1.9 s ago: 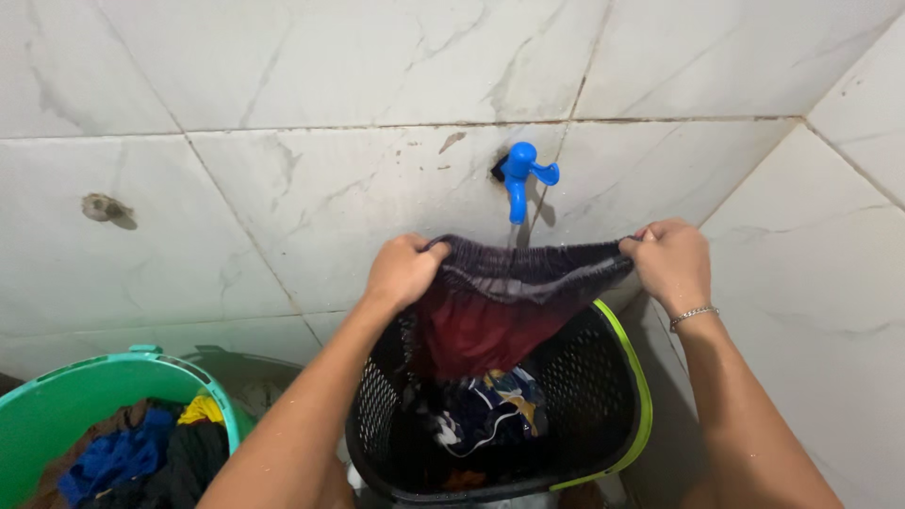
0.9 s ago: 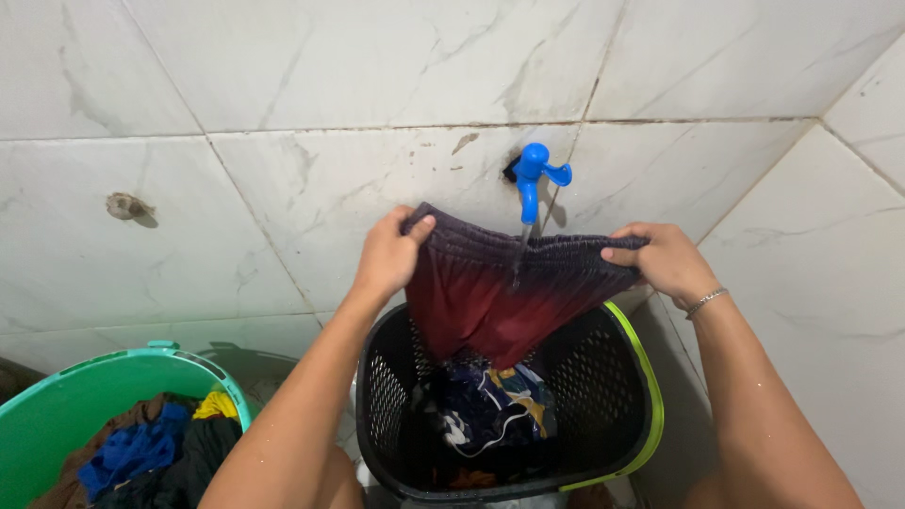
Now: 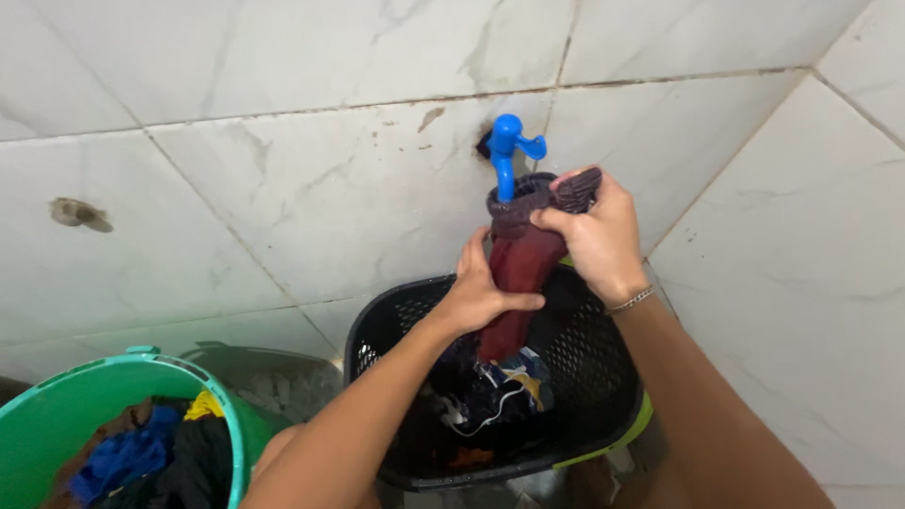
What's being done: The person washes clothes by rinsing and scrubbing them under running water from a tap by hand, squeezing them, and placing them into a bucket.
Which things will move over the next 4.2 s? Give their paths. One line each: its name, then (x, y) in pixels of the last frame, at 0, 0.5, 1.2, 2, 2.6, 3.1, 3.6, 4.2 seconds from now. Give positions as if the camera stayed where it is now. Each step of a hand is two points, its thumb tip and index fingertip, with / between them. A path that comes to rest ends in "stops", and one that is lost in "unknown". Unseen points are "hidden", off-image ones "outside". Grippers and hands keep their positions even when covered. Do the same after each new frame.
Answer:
maroon and dark gray shorts: (523, 252) (536, 237) (512, 266) (487, 274) (492, 283) (500, 281) (498, 263) (510, 272)
left hand: (537, 301)/(480, 227) (489, 262)/(498, 241) (504, 250)/(493, 212) (444, 247)/(477, 273) (458, 255)/(470, 254) (472, 251)/(481, 253) (459, 248)/(464, 236) (471, 261)/(491, 278)
right hand: (537, 214)/(554, 191) (597, 208)/(598, 194) (543, 267)/(519, 277) (495, 257)/(505, 238) (514, 245)/(491, 251) (520, 240)/(498, 248) (522, 271)/(523, 237) (528, 282)/(522, 243)

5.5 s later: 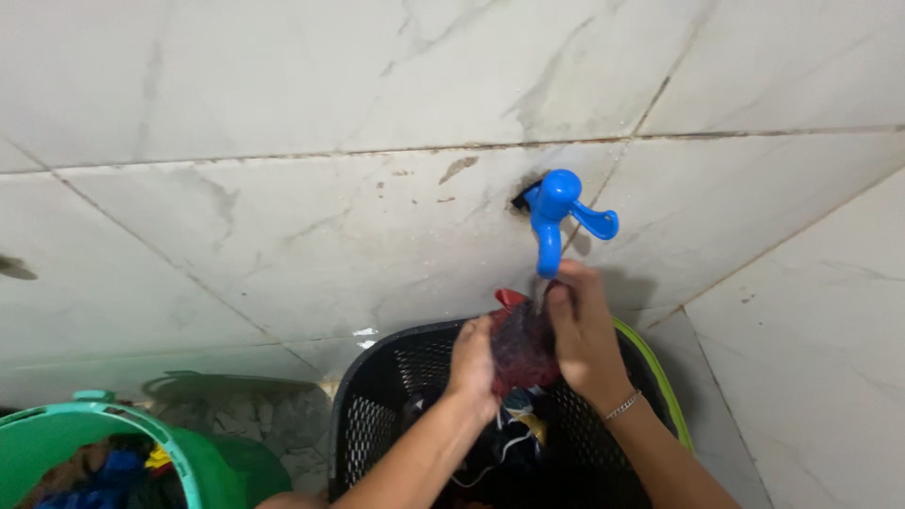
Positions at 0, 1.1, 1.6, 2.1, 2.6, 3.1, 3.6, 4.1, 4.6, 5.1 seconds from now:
maroon and dark gray shorts: (523, 344) (526, 330) (537, 335) (501, 369) (548, 328) (558, 327) (535, 322) (512, 335) (508, 376) (566, 322)
left hand: (486, 317)/(502, 317) (503, 295)/(501, 289) (517, 335)/(518, 306) (491, 334)/(500, 319) (498, 343)/(487, 295) (509, 349)/(505, 342) (483, 300)/(472, 286) (464, 276)/(464, 266) (507, 312)/(507, 288) (505, 309)/(512, 288)
right hand: (554, 285)/(550, 270) (549, 291)/(544, 300) (569, 298)/(566, 302) (539, 334)/(534, 322) (613, 295)/(579, 271) (639, 299)/(595, 268) (600, 269)/(608, 269) (610, 321)/(600, 316) (532, 317)/(531, 317) (647, 279)/(660, 268)

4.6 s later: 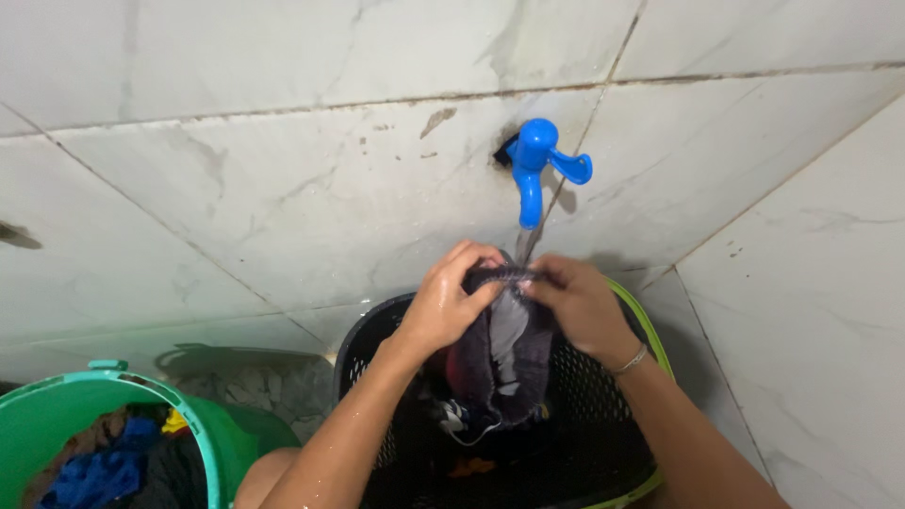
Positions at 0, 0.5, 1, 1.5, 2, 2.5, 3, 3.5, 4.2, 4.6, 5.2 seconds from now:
maroon and dark gray shorts: (502, 346) (558, 291) (504, 320) (519, 314) (493, 331) (533, 318) (521, 304) (506, 308) (513, 294) (588, 265) (491, 300)
left hand: (498, 283)/(497, 260) (500, 283)/(506, 263) (504, 284)/(510, 257) (484, 288)/(488, 274) (498, 290)/(488, 258) (486, 345)/(482, 320) (465, 326)/(451, 278) (438, 296)/(435, 276) (523, 329)/(467, 232) (523, 311)/(522, 278) (461, 286)/(480, 247)
right hand: (525, 289)/(525, 289) (633, 242)/(646, 230) (521, 293)/(518, 258) (565, 281)/(538, 258) (522, 282)/(507, 261) (583, 274)/(571, 271) (600, 306)/(595, 255) (608, 274)/(595, 258) (532, 270)/(534, 258) (659, 238)/(650, 225) (520, 286)/(466, 280)

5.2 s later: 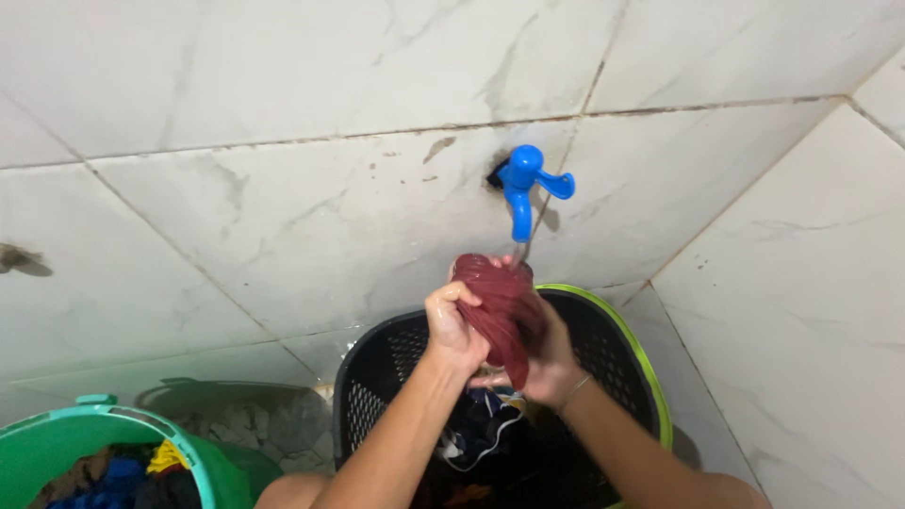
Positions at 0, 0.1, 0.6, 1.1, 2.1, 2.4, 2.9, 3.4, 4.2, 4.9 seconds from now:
maroon and dark gray shorts: (499, 308) (495, 311) (537, 291) (513, 316) (505, 313) (498, 313) (503, 317) (503, 297) (493, 292) (508, 298)
left hand: (471, 296)/(486, 260) (458, 300)/(479, 273) (477, 329)/(500, 313) (478, 291)/(482, 282) (483, 289)/(518, 303) (472, 286)/(465, 279) (486, 286)/(481, 276) (473, 281)/(467, 263) (456, 280)/(489, 287) (482, 280)/(483, 273)
right hand: (526, 294)/(475, 290) (531, 291)/(494, 277) (551, 279)/(559, 258) (543, 264)/(536, 289) (484, 319)/(502, 302) (525, 276)/(509, 285) (520, 277)/(501, 276) (522, 274)/(526, 271) (505, 264)/(509, 264) (532, 269)/(517, 271)

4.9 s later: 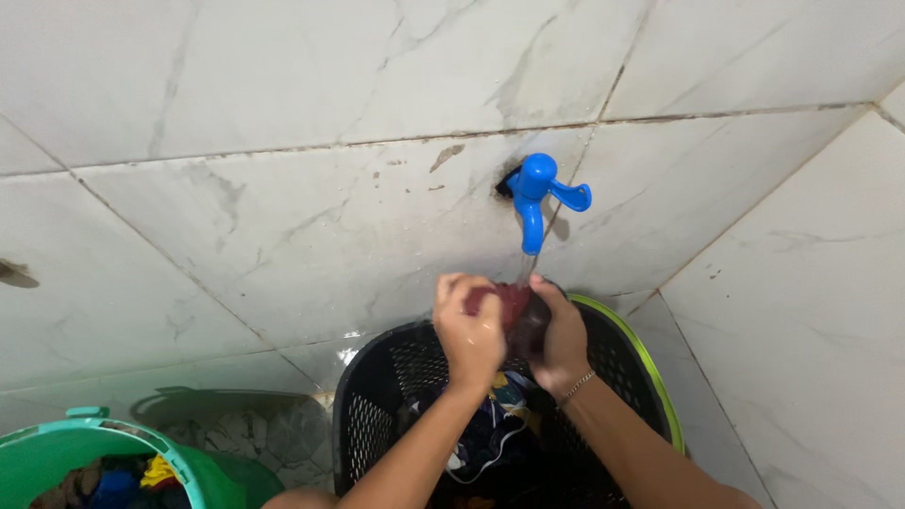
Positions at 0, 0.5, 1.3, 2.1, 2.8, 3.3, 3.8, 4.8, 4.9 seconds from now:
maroon and dark gray shorts: (515, 314) (523, 325) (529, 297) (500, 304) (520, 314) (527, 348) (543, 363) (506, 363) (500, 356)
left hand: (488, 295)/(489, 288) (506, 308)/(509, 304) (495, 293)/(490, 304) (456, 290)/(484, 285) (490, 309)/(488, 294) (534, 330)/(530, 303) (515, 352)/(513, 339) (521, 321)/(527, 296) (512, 321)/(513, 284)
right hand: (539, 284)/(523, 286) (516, 279)/(514, 289) (499, 336)/(515, 300) (502, 309)/(517, 288) (522, 286)/(524, 297) (527, 292)/(515, 270) (567, 273)/(548, 286) (519, 337)/(517, 321) (517, 326)/(517, 323)

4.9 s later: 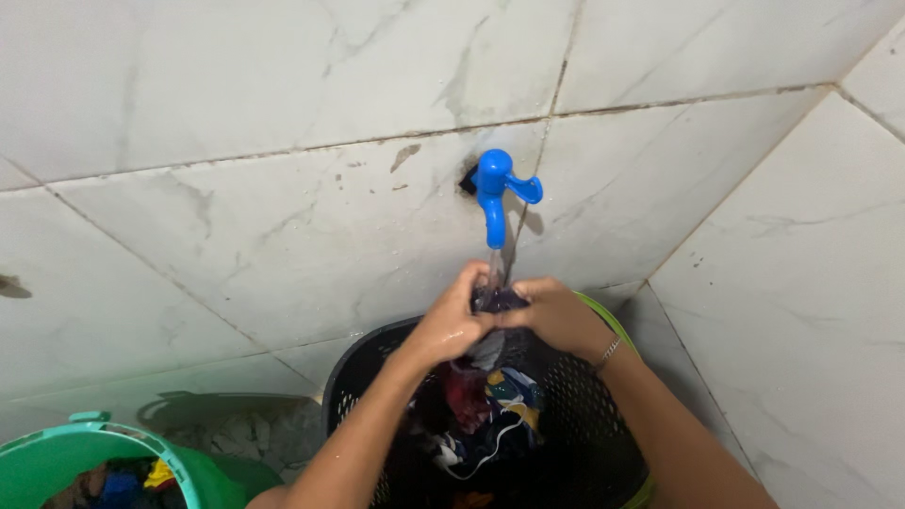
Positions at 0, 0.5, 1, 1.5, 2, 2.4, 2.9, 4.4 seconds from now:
maroon and dark gray shorts: (484, 353) (522, 353) (510, 352) (489, 361) (540, 311) (531, 307) (490, 356) (509, 339)
left hand: (495, 319)/(495, 282) (517, 302)/(517, 274) (512, 289)/(505, 297) (485, 321)/(492, 291) (492, 361)/(473, 337) (473, 304)/(480, 287) (504, 332)/(502, 311) (436, 354)/(428, 325)
right hand: (500, 323)/(500, 320) (524, 283)/(523, 283) (517, 317)/(536, 298) (494, 319)/(497, 317) (577, 251)/(574, 247) (575, 259)/(586, 264) (495, 343)/(496, 299) (619, 268)/(613, 259)

